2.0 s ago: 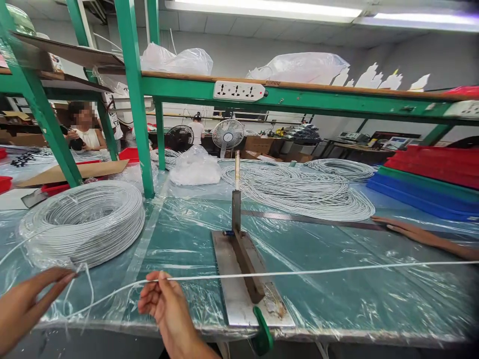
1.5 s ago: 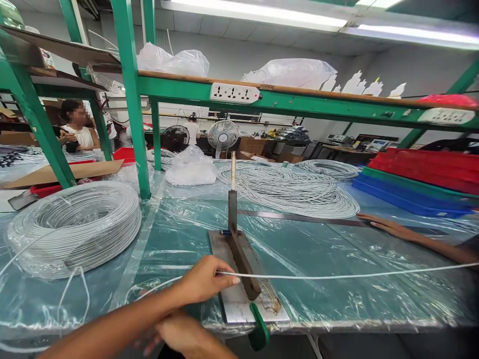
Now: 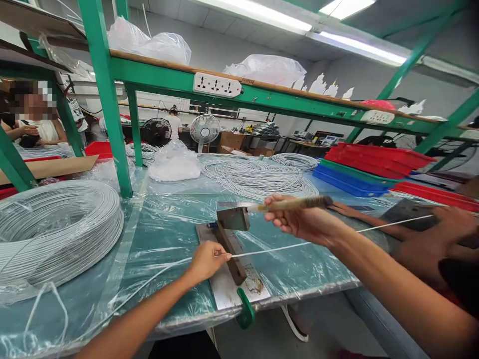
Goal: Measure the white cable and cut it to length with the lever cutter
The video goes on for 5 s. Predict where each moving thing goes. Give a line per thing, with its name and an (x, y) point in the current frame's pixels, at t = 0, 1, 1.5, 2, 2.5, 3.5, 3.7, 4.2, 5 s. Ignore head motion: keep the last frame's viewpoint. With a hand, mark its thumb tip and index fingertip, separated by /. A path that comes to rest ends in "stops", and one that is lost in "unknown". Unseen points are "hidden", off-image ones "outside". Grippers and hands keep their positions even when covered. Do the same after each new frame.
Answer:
white cable: (232, 256) (233, 250) (233, 249) (234, 248) (185, 265) (195, 227) (194, 247) (259, 310) (236, 305)
cutter lever with blade: (273, 206) (285, 270) (281, 277) (280, 281) (284, 237) (223, 169) stops
left hand: (229, 253)/(226, 261) (231, 249)/(223, 255) (231, 249)/(223, 255) (231, 248)/(222, 254) (230, 252)/(224, 261) (198, 228)/(199, 253) (192, 214)/(199, 244) (224, 314)/(227, 304) (154, 280)/(166, 273)
right hand: (269, 201)/(267, 203) (279, 271)/(273, 264) (268, 285)/(277, 288) (267, 296)/(274, 300) (289, 216)/(265, 221) (205, 198)/(199, 190) (195, 307)/(192, 305) (265, 269)/(267, 310) (296, 261)/(300, 298)

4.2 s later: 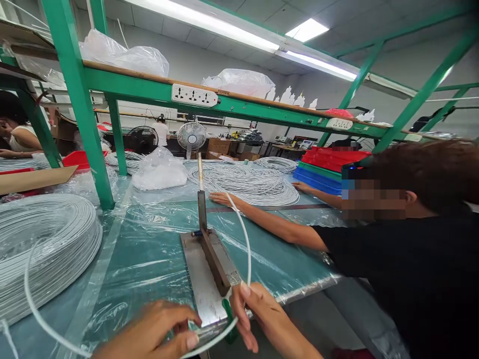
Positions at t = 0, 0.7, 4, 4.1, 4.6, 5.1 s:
white cable: (232, 325) (212, 321) (213, 264) (210, 262) (217, 259) (214, 259)
cutter lever with blade: (201, 177) (201, 177) (199, 174) (199, 175) (234, 198) (252, 258)
left hand: (196, 335)/(202, 322) (127, 303)/(142, 292) (210, 263)/(210, 269) (207, 263)/(208, 268) (213, 258)/(205, 268) (210, 260)/(209, 267)
right hand: (237, 280)/(241, 324) (269, 268)/(274, 307) (195, 169)/(194, 172) (194, 167)/(193, 172) (241, 183)/(235, 196) (255, 260)/(247, 244)

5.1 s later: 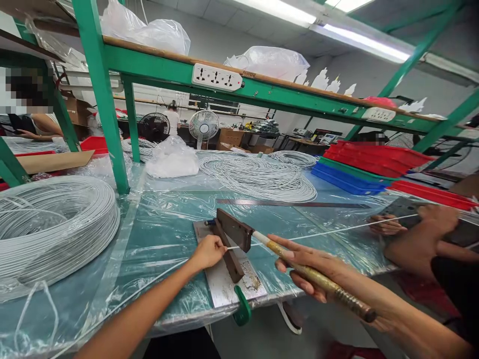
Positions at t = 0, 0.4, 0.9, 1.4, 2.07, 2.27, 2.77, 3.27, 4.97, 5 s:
white cable: (229, 248) (230, 246) (231, 245) (231, 246) (178, 278) (181, 295) (219, 256) (200, 261) (188, 275) (197, 286)
cutter lever with blade: (281, 250) (277, 265) (277, 274) (279, 278) (277, 215) (245, 168) (216, 163) (216, 168) stops
left hand: (225, 248)/(224, 255) (228, 246)/(220, 251) (227, 244)/(220, 249) (228, 244)/(220, 249) (239, 256)/(232, 268) (242, 265)/(234, 287) (217, 251)/(215, 280) (198, 210)/(206, 225) (171, 263)/(180, 260) (181, 274)/(189, 272)
right hand: (280, 252)/(267, 237) (274, 274)/(272, 269) (269, 283)/(265, 276) (272, 290)/(264, 284) (293, 193)/(274, 209) (266, 144)/(240, 159) (208, 154)/(208, 156) (186, 296)/(182, 320) unknown

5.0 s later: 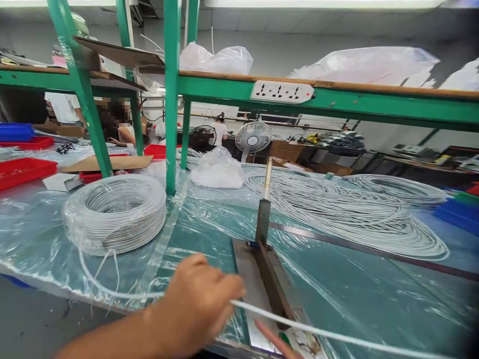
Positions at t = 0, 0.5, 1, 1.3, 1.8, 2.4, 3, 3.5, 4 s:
white cable: (243, 305) (238, 296) (222, 303) (260, 302) (272, 297) (283, 291) (280, 292) (283, 285) (284, 286)
cutter lever with blade: (267, 185) (267, 185) (267, 185) (267, 185) (267, 185) (272, 182) (356, 249) (368, 323) (361, 353)

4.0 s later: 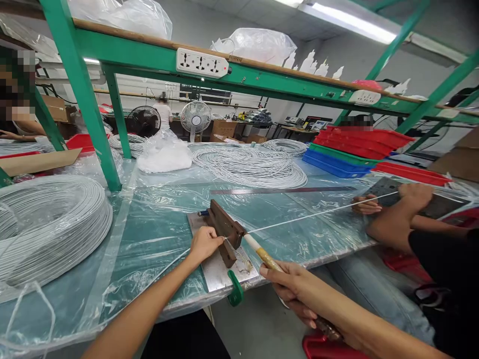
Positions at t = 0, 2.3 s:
white cable: (226, 238) (220, 266)
cutter lever with blade: (268, 260) (208, 153)
left hand: (223, 238)/(215, 243) (214, 260)/(210, 292)
right hand: (254, 269)/(264, 275) (198, 149)/(203, 141)

